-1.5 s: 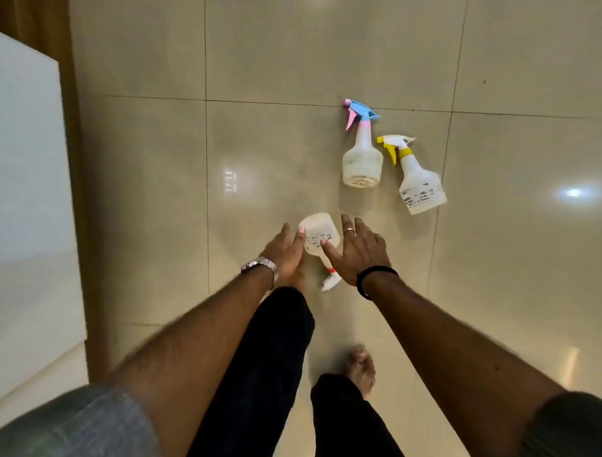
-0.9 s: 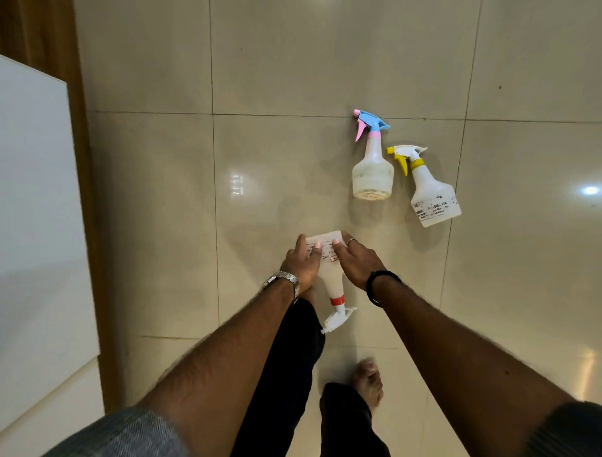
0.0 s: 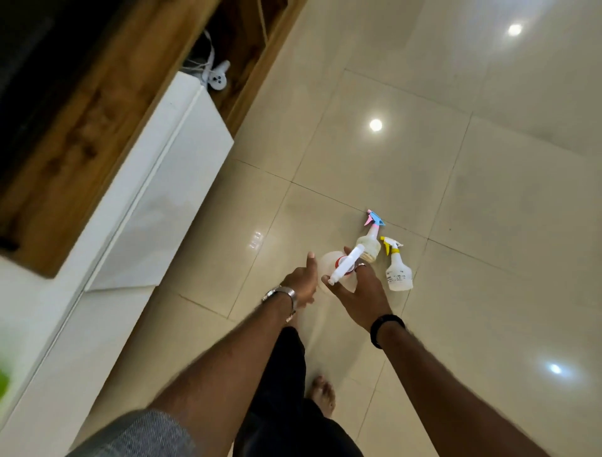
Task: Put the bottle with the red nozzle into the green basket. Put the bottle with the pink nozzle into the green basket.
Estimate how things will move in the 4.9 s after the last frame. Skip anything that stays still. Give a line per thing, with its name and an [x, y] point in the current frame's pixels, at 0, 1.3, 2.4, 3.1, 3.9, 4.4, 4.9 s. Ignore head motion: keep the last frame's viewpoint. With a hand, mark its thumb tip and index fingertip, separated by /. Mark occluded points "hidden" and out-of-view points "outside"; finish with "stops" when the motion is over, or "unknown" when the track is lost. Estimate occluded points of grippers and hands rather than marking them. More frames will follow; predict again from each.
spray bottle with red collar and white nozzle: [338, 269] outside outside stops
left hand: [310, 254]/[317, 280] outside outside [84, 444]/[69, 430] [348, 267]/[334, 248] [373, 233]/[363, 222] [365, 226]/[357, 222]
right hand: [323, 281]/[334, 268] outside outside [137, 420]/[128, 380] [403, 293]/[423, 267] [416, 259]/[430, 249] [382, 239]/[388, 245]

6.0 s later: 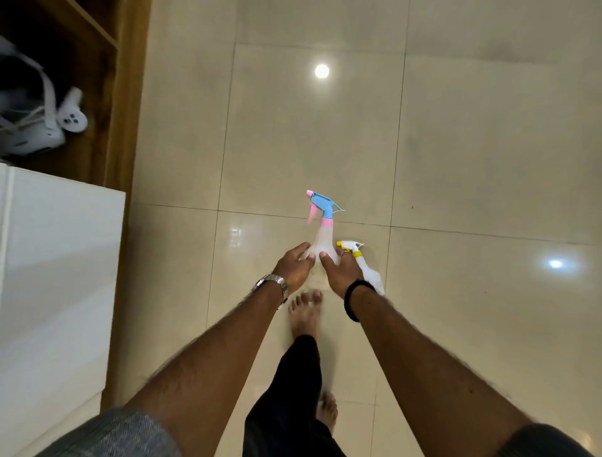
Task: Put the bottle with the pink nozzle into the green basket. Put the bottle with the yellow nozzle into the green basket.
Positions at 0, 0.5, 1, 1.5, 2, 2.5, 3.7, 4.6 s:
spray bottle with pink and blue nozzle: [324, 239] [283, 319] outside outside outside outside hidden hidden
left hand: [311, 259]/[307, 247] [279, 353]/[259, 318] outside outside outside outside outside [349, 327]/[333, 314]
right hand: [322, 255]/[335, 250] [268, 336]/[286, 312] outside outside outside outside outside/[173, 433] [414, 341]/[434, 311]

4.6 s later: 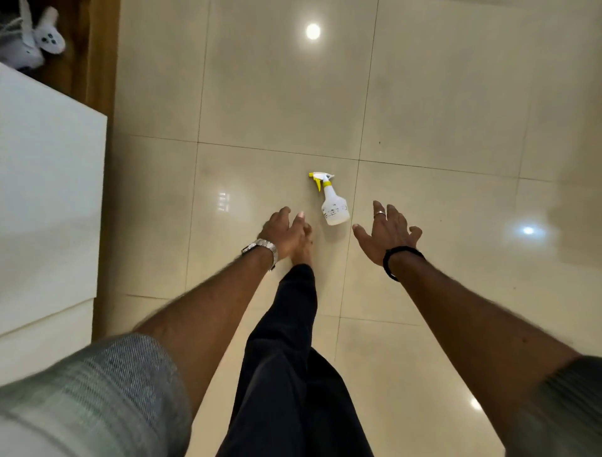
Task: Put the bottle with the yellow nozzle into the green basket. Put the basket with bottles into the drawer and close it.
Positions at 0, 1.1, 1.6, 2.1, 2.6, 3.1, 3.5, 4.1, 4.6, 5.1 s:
spray bottle with yellow nozzle: [332, 202] [332, 199] [338, 161] [265, 179] [109, 282] outside outside outside outside outside
white drawer: [47, 344] [47, 344] [47, 344] [47, 344] [47, 344] [47, 344] [47, 344] [47, 344] [47, 344] [79, 378]
left hand: [302, 209]/[292, 207] [326, 193]/[332, 200] [330, 169]/[323, 162] [260, 196]/[245, 180] [109, 313]/[87, 294] outside outside outside outside outside
right hand: [358, 221]/[378, 201] [332, 192]/[338, 202] [339, 160]/[343, 160] [258, 182]/[272, 172] [91, 297]/[116, 276] outside outside outside [1, 439]/[11, 419] outside

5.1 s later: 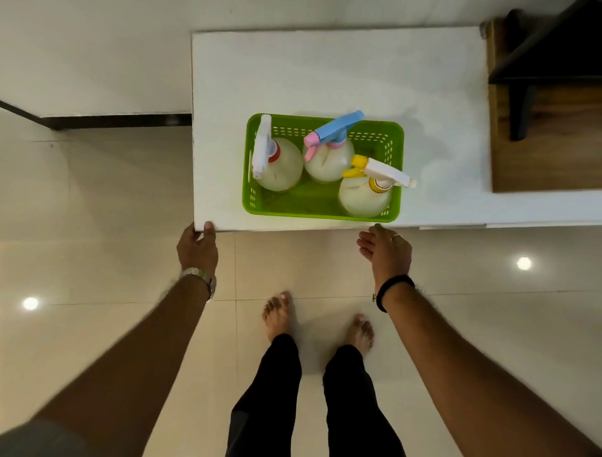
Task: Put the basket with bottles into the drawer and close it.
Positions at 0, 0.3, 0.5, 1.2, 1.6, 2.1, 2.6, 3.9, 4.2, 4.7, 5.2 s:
spray bottle with red collar and white nozzle: [276, 159] [276, 159] [276, 159] [276, 159] [276, 159] [276, 159] [276, 159] [275, 306] stops
spray bottle with pink and blue nozzle: [330, 152] [330, 152] [330, 152] [330, 152] [330, 152] [330, 152] [330, 152] [311, 296] [305, 298] stops
spray bottle with yellow nozzle: [369, 190] [369, 190] [369, 190] [369, 190] [369, 190] [369, 190] [369, 190] [339, 321] [331, 320] stops
green plastic basket: [324, 168] [324, 168] [324, 168] [324, 168] [324, 168] [324, 168] [324, 168] [308, 309] [303, 308] stops
white drawer: [340, 229] [345, 234] [347, 240] [340, 251] [340, 279] [340, 297] [345, 301] stops
left hand: [209, 224]/[207, 225] [208, 229]/[207, 235] [217, 260]/[202, 245] [307, 318]/[294, 277] [315, 386]/[294, 335] [314, 401]/[289, 360] [188, 167]/[220, 177] [239, 307]/[269, 309] [245, 309]/[266, 310] [233, 328]/[248, 322] [244, 384]/[268, 380]
right hand: [374, 231]/[368, 232] [375, 229]/[365, 225] [379, 230]/[370, 229] [361, 311]/[370, 272] [366, 378]/[373, 329] [365, 401]/[377, 358] [421, 177]/[411, 174] [374, 298]/[351, 308] [364, 293]/[343, 307] [391, 316]/[372, 315] [425, 375]/[400, 374]

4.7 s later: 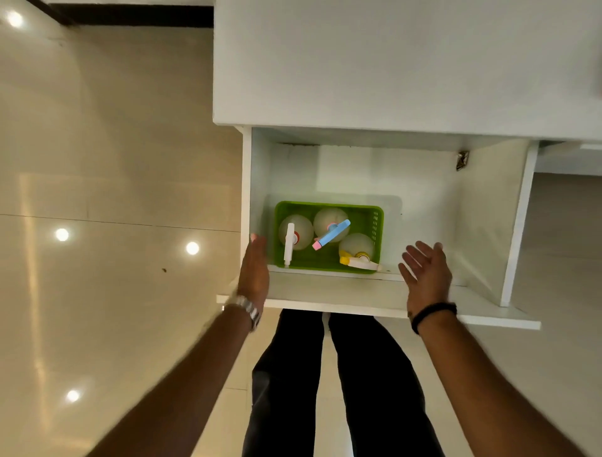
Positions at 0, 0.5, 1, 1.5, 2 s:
spray bottle with red collar and white nozzle: [294, 235] [294, 235] [300, 212] [304, 146] hidden
spray bottle with pink and blue nozzle: [332, 227] [332, 227] [336, 204] [338, 143] hidden
spray bottle with yellow nozzle: [358, 253] [358, 253] [363, 231] [369, 160] hidden
green plastic basket: [327, 237] [327, 237] [331, 216] [335, 160] hidden
white drawer: [383, 226] [383, 226] [383, 213] [388, 169] [391, 144]
left hand: [253, 241]/[269, 241] [263, 300]/[287, 303] [243, 244]/[284, 246] [228, 151]/[280, 177] [230, 114]/[285, 132]
right hand: [434, 249]/[409, 248] [465, 316]/[433, 315] [496, 263]/[460, 258] [519, 176]/[472, 198] [533, 124]/[471, 143]

